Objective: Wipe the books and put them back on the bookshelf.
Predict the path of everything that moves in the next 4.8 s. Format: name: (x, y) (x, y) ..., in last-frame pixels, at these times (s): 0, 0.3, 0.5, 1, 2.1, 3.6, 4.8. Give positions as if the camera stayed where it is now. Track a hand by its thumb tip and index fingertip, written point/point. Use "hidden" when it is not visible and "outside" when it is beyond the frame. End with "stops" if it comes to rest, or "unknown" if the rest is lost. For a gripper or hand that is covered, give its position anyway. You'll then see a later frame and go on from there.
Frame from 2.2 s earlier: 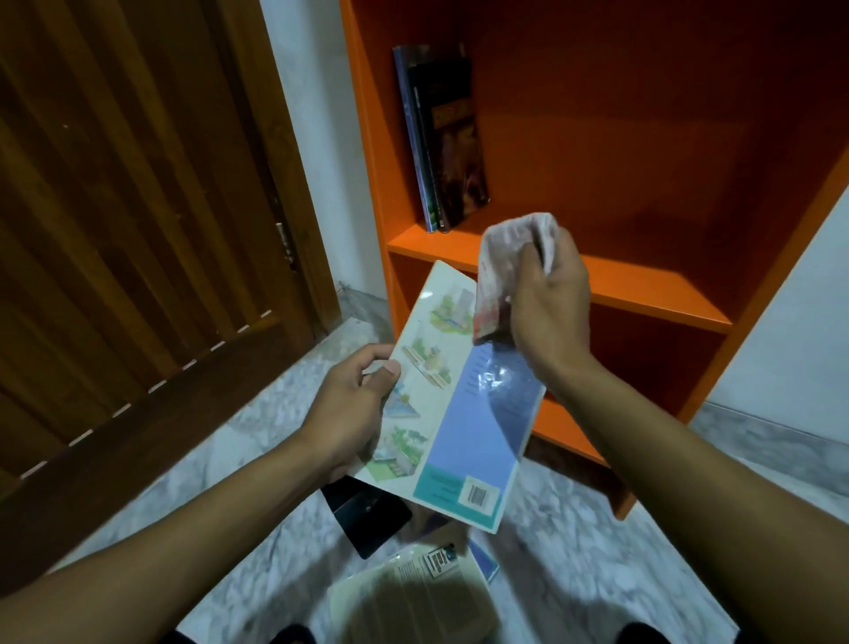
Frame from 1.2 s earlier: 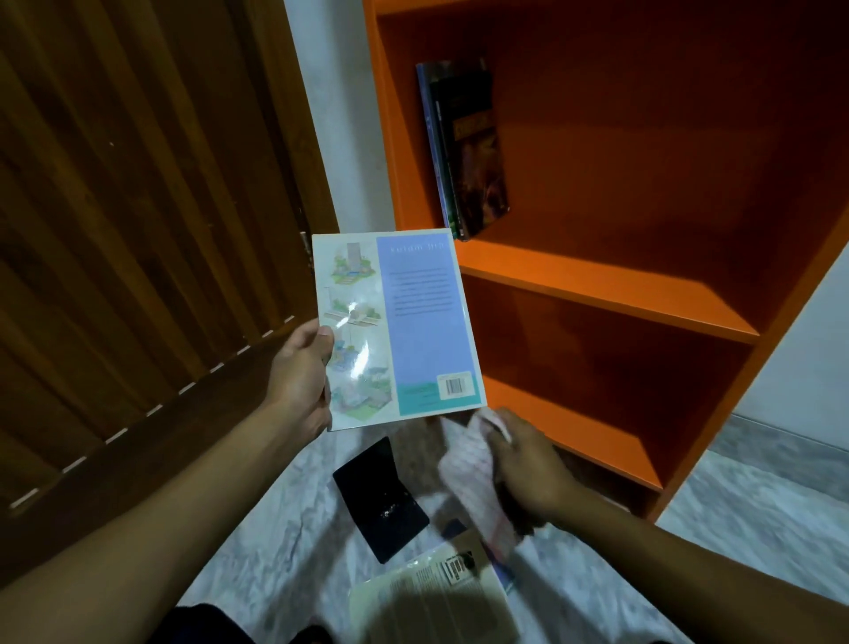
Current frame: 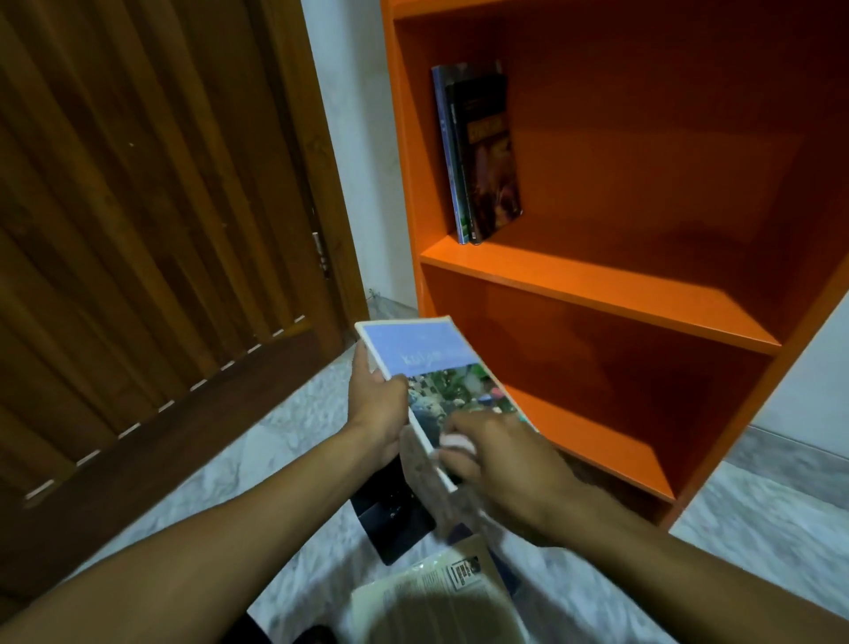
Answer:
white and red checked cloth: (458, 445) (537, 398) (536, 358) (525, 322) (491, 439) (514, 480) (596, 230)
blue "kolam hias" garden book: (438, 385) (445, 387) (443, 392) (489, 407) (397, 401) (412, 371) (546, 105)
left hand: (404, 379)/(385, 333) (383, 361)/(385, 336) (379, 354)/(384, 333) (419, 354)/(431, 331) (357, 350)/(369, 330) (353, 333)/(366, 312) (485, 195)/(479, 197)
right hand: (431, 444)/(448, 447) (549, 343)/(521, 373) (551, 337)/(533, 346) (529, 365)/(496, 302) (494, 378)/(485, 399) (469, 407)/(473, 397) (601, 151)/(608, 140)

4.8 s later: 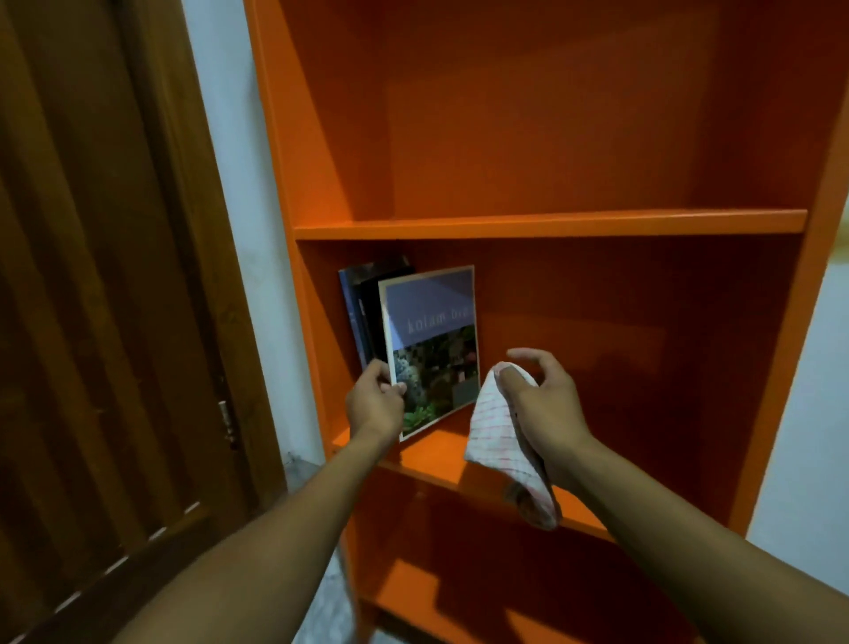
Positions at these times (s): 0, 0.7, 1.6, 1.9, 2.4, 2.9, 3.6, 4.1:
white and red checked cloth: (507, 441) (513, 476) outside outside outside outside outside outside
blue "kolam hias" garden book: (432, 349) (409, 346) (399, 363) stops
left hand: (396, 386)/(389, 392) (395, 393)/(380, 397) outside outside outside outside outside outside/(311, 636)
right hand: (498, 364)/(503, 350) (500, 402)/(498, 398) outside outside outside outside outside outside

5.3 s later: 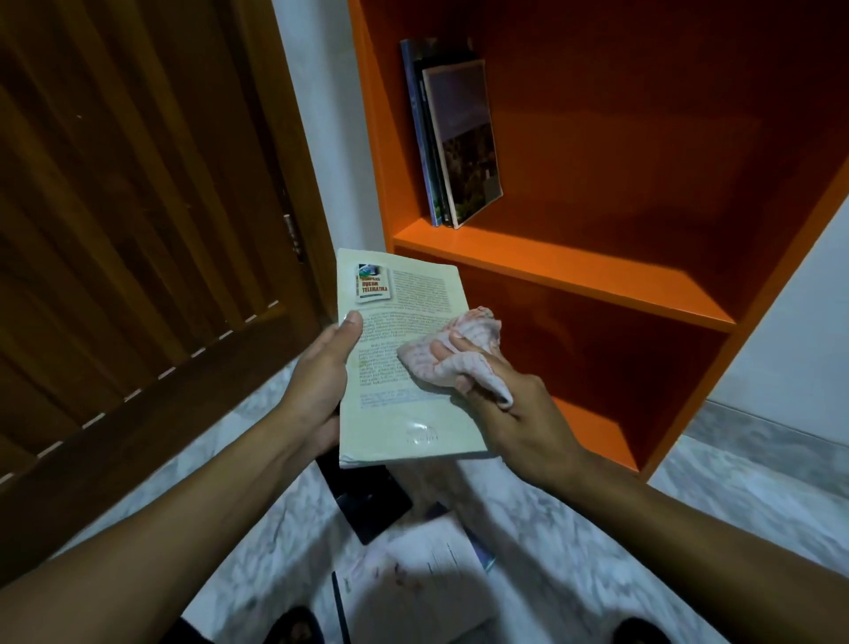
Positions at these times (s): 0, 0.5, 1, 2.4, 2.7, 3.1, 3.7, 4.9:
white and red checked cloth: (454, 353) (455, 427) (525, 271) (510, 490) (510, 508) (523, 447) (539, 363) (433, 431)
pale green "Kompilasi Hukum Telematika" book: (409, 359) (369, 349) (465, 402) (405, 360) (415, 387) (412, 379) (416, 371) (366, 348)
left hand: (362, 318)/(381, 309) (320, 314)/(336, 315) (431, 339)/(440, 357) (359, 320)/(359, 311) (433, 350)/(365, 296) (424, 377)/(354, 319) (372, 335)/(346, 291) (318, 312)/(298, 277)
right hand: (453, 378)/(442, 353) (457, 409)/(451, 428) (487, 248)/(475, 238) (446, 397)/(422, 385) (432, 422)/(431, 417) (398, 450)/(415, 423) (537, 327)/(524, 335) (430, 421)/(422, 429)

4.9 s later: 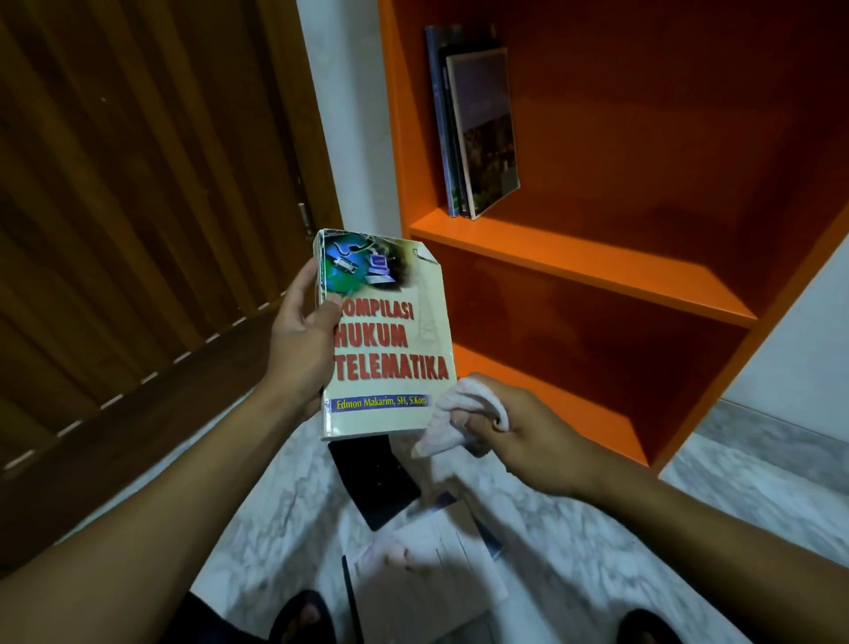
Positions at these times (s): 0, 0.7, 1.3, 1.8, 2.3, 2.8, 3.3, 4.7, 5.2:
white and red checked cloth: (455, 416) (486, 311) (420, 432) (514, 436) (553, 331) (626, 200) (619, 207) (531, 474) (528, 481)
pale green "Kompilasi Hukum Telematika" book: (386, 335) (464, 381) (382, 323) (417, 319) (455, 237) (517, 133) (508, 129) stops
white "Allah Mengajariku" book: (424, 574) (424, 574) (424, 574) (424, 574) hidden hidden hidden (420, 586) (425, 593)
left hand: (341, 297)/(320, 262) (432, 316)/(426, 277) (330, 285)/(309, 259) (366, 265)/(360, 218) (409, 280)/(407, 247) (491, 165)/(481, 154) (483, 157)/(474, 152) (417, 559)/(400, 506) (425, 573)/(411, 530)
right hand: (452, 406)/(445, 414) (446, 311)/(441, 277) (407, 390)/(407, 403) (450, 357)/(436, 350) (513, 248)/(498, 244) (611, 110)/(635, 111) (606, 135)/(605, 158) (484, 433)/(501, 423) (479, 437)/(492, 424)

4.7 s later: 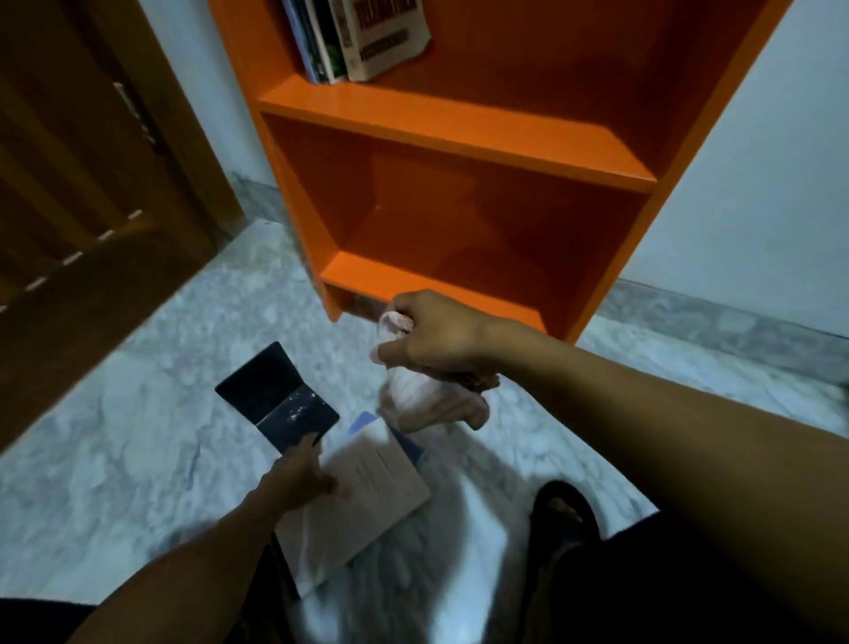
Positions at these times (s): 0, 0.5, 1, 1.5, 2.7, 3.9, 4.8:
white and red checked cloth: (427, 388) (425, 395) (426, 349) (428, 199) (272, 342) (278, 329) (366, 339)
white "Allah Mengajariku" book: (352, 502) (358, 506) (334, 396) (247, 239) (220, 198) (262, 227) (296, 253)
left hand: (337, 483)/(315, 436) (347, 494)/(331, 456) (331, 363)/(317, 367) (148, 209)/(172, 225) (95, 179)/(137, 211) (154, 207)/(191, 229) (217, 186)/(154, 125)
right hand: (368, 352)/(392, 338) (364, 357)/(383, 339) (408, 282)/(419, 294) (439, 160)/(414, 174) (299, 334)/(278, 341) (272, 378)/(231, 362) (321, 262)/(318, 238)

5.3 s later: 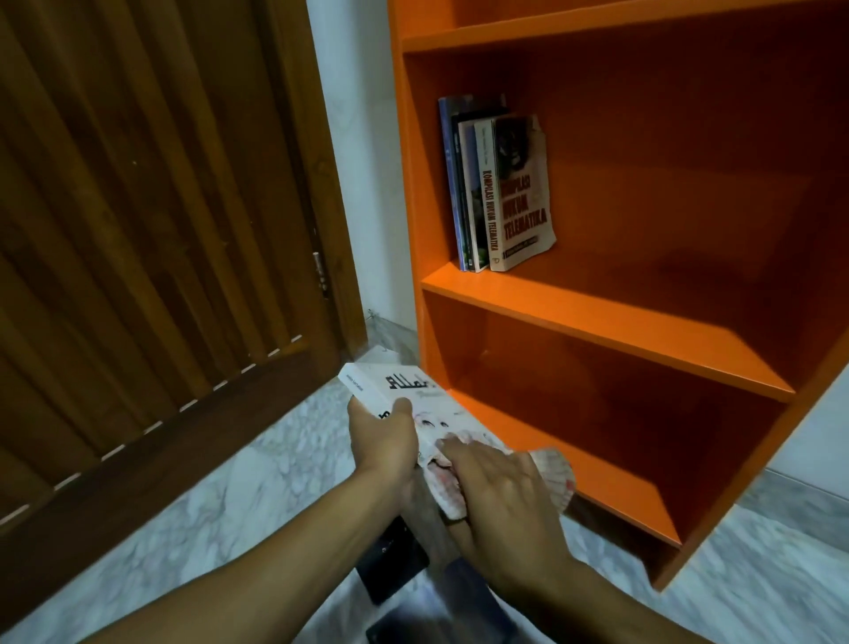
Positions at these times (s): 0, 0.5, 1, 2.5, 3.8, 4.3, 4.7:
white and red checked cloth: (547, 475) (487, 410) (573, 311) (468, 360) (521, 497) (589, 331) (640, 251)
white "Allah Mengajariku" book: (427, 422) (419, 413) (488, 480) (486, 502) (425, 405) (495, 266) (546, 195)
left hand: (405, 402)/(384, 382) (364, 358)/(368, 355) (434, 386)/(448, 385) (433, 397)/(447, 399) (361, 333)/(379, 330) (448, 299)/(442, 290) (513, 231)/(501, 224)
right hand: (445, 520)/(438, 455) (501, 397)/(481, 389) (584, 309)/(561, 286) (464, 393)/(447, 378) (485, 420)/(474, 410) (563, 263)/(557, 263) (638, 179)/(643, 202)

